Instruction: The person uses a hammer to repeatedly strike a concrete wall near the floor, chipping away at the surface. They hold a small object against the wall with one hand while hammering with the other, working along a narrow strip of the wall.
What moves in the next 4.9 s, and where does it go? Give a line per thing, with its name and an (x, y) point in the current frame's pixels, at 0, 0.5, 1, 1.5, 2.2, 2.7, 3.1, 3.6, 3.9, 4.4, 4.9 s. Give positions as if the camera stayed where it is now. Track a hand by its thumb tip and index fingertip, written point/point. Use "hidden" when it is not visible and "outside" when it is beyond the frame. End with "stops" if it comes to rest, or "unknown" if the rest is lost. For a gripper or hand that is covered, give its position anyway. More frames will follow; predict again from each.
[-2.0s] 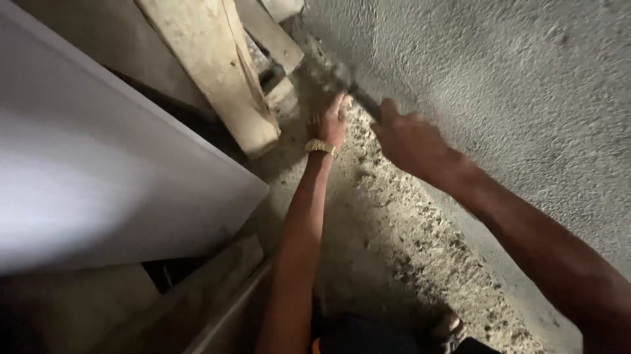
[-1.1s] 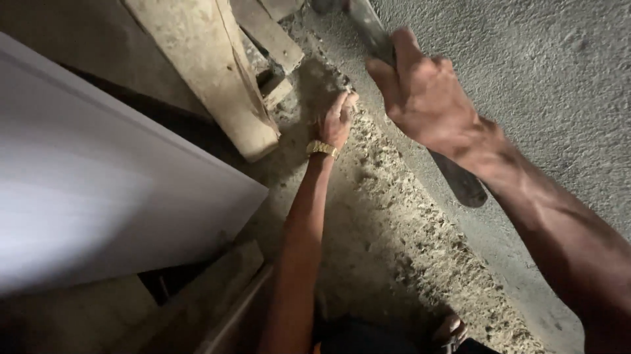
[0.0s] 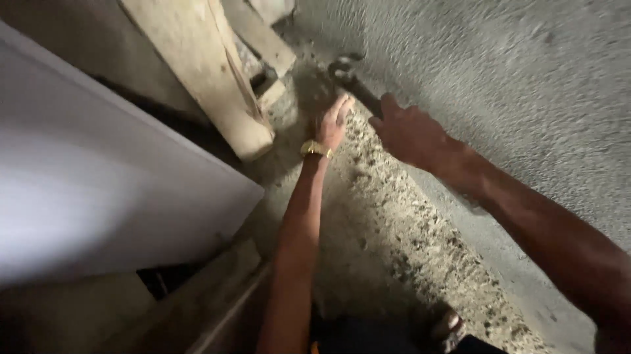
claw hammer: (375, 104) (371, 100) (369, 102) (387, 113) (449, 223) (428, 230) (420, 231) hidden hidden hidden (408, 236)
small metal nail: (346, 95) hidden hidden hidden (346, 109) (331, 104) (332, 86) hidden hidden hidden (335, 104)
left hand: (352, 104)/(354, 96) (349, 101)/(349, 95) (347, 103)/(347, 94) (348, 108)/(346, 98) (349, 116)/(349, 105) (338, 115)/(335, 105) (336, 99)/(339, 89) (282, 148)/(286, 142) (296, 151)/(302, 142) (363, 162)/(369, 153) (341, 113)/(341, 112)
right hand: (371, 125)/(384, 119) (368, 121)/(383, 103) (364, 118)/(379, 112) (377, 131)/(393, 126) (429, 232)/(445, 226) (413, 241)/(429, 235) (409, 248)/(424, 230) (387, 242)/(399, 228) (375, 236)/(384, 225) (368, 231)/(376, 223) (400, 249)/(407, 250)

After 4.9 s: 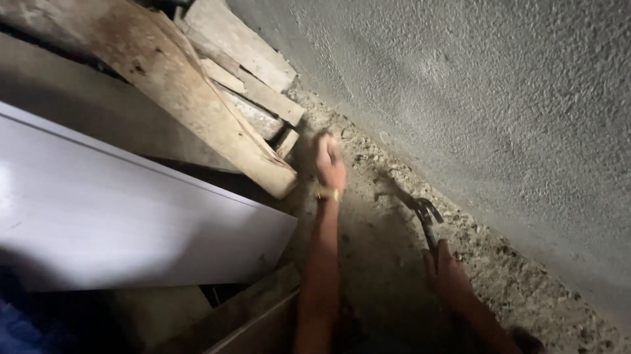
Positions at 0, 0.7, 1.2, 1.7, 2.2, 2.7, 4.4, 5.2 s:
claw hammer: (432, 241) (428, 245) (428, 243) (415, 231) (367, 175) (386, 188) (372, 173) (390, 205)
small metal nail: (328, 136) (323, 125) (328, 126) (346, 133) (342, 127) (351, 127) (358, 127) (325, 126)
left hand: (334, 141)/(336, 141) (324, 131)/(328, 125) (330, 134)/(329, 125) (347, 144)/(353, 131) (347, 139)/(343, 129) (352, 136)/(353, 125) (345, 131)/(352, 122) (329, 134)/(329, 125)
right hand: (425, 255)/(435, 256) (420, 253)/(427, 253) (419, 250)/(426, 252) (407, 241)/(414, 247) (359, 188)/(364, 193) (368, 198)/(375, 205) (364, 186)/(375, 180) (379, 216)/(387, 220)

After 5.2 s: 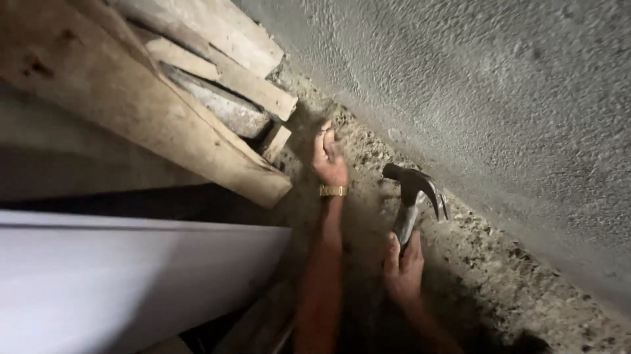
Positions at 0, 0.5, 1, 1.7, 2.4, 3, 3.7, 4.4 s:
claw hammer: (405, 224) (436, 204) (406, 212) (416, 226) (413, 236) (405, 218) (391, 208) (394, 228)
small metal nail: (325, 128) (337, 126) (365, 140) (370, 143) (374, 146) (369, 137) (350, 140) (330, 143)
left hand: (331, 137)/(330, 126) (333, 138)/(336, 126) (367, 148)/(370, 140) (365, 150)/(367, 146) (383, 149)/(380, 148) (373, 144)/(376, 136) (353, 126)/(351, 129) (327, 152)/(331, 142)
right hand: (394, 240)/(401, 241) (424, 229)/(431, 225) (390, 227)/(402, 221) (390, 231)/(397, 220) (395, 233)/(385, 238) (386, 214)/(376, 226) (378, 213)/(370, 224) (384, 240)/(384, 238)

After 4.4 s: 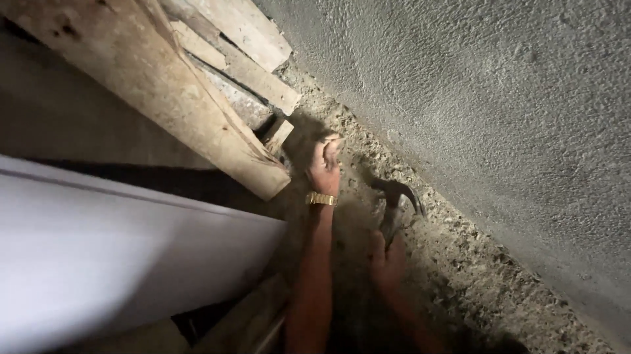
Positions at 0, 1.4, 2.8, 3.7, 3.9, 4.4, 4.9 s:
claw hammer: (389, 224) (406, 221) (423, 247) (430, 241) (425, 241) (430, 244) (433, 255)
small metal nail: (333, 139) (340, 143) (407, 206) hidden hidden hidden hidden
left hand: (329, 146)/(334, 137) (347, 147)/(343, 138) (404, 191)/(403, 198) (362, 162)/(366, 157) (338, 160)/(338, 148) (397, 170)/(398, 163) (404, 189)/(405, 172)
right hand: (380, 235)/(379, 234) (390, 235)/(402, 225) (412, 254)/(416, 257) (422, 247)/(426, 245) (419, 248)/(436, 239) (415, 250)/(427, 240) (429, 256)/(432, 256)

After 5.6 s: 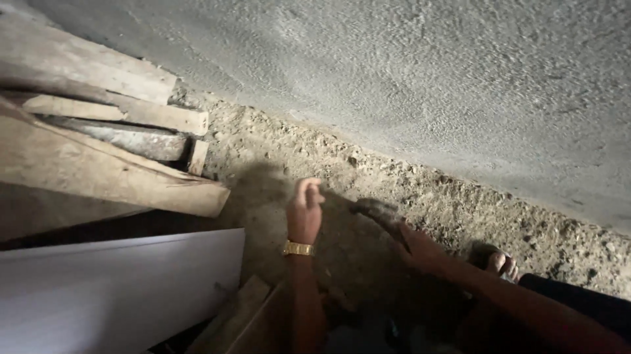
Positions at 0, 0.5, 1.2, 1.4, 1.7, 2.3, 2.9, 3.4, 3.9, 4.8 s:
claw hammer: (389, 224) (365, 237) (351, 194) (351, 189) (340, 201) (336, 180) (335, 183) (341, 178) (330, 180) (315, 180)
small metal nail: hidden hidden (243, 192) (235, 195) (224, 206) (223, 205) (217, 206) (210, 214) stops
left hand: (312, 185)/(318, 183) (263, 193)/(269, 193) (257, 196)/(253, 191) (244, 200)/(246, 198) (229, 207)/(229, 206) (228, 207)/(231, 204) (243, 211)/(227, 209) (219, 219)/(224, 211) stops
right hand: (392, 244)/(393, 226) (379, 251)/(372, 227) (374, 209)/(365, 196) (357, 207)/(363, 195) (360, 215)/(351, 205) (339, 194)/(343, 197) (342, 208)/(343, 184) (362, 197)/(353, 174) (329, 204)/(338, 187) (316, 207)/(323, 183)

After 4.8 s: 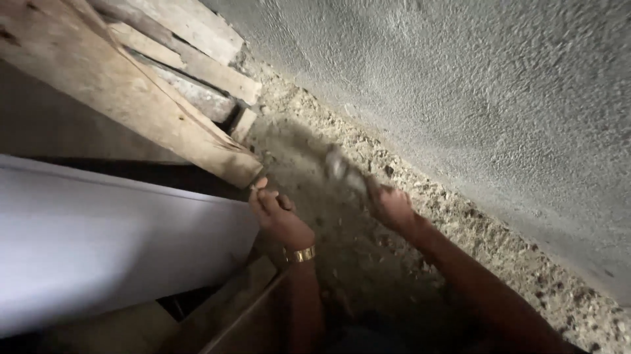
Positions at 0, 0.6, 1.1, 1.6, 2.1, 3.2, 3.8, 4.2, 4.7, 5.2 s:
claw hammer: (358, 181) (361, 175) (350, 177) (351, 167) (389, 210) (363, 178) (360, 181) (354, 188) (354, 187) (337, 175)
small metal nail: (254, 187) (246, 199) (243, 199) (250, 196) (259, 147) (311, 116) (310, 115) (311, 112) (299, 110) (287, 109)
left hand: (260, 194)/(269, 186) (252, 201)/(260, 193) (250, 204)/(260, 194) (259, 196)/(262, 189) (273, 152)/(268, 142) (314, 126)/(310, 116) (311, 124)/(314, 113) (307, 124)/(314, 116) (287, 124)/(290, 112) (286, 122)/(281, 112)
right hand: (352, 208)/(363, 186) (359, 197)/(371, 184) (346, 206)/(356, 190) (349, 187)/(359, 177) (369, 218)/(382, 216) (350, 193)/(366, 189) (351, 201)/(356, 194) (350, 203)/(349, 206) (349, 201)/(348, 204) (325, 196)/(341, 188)

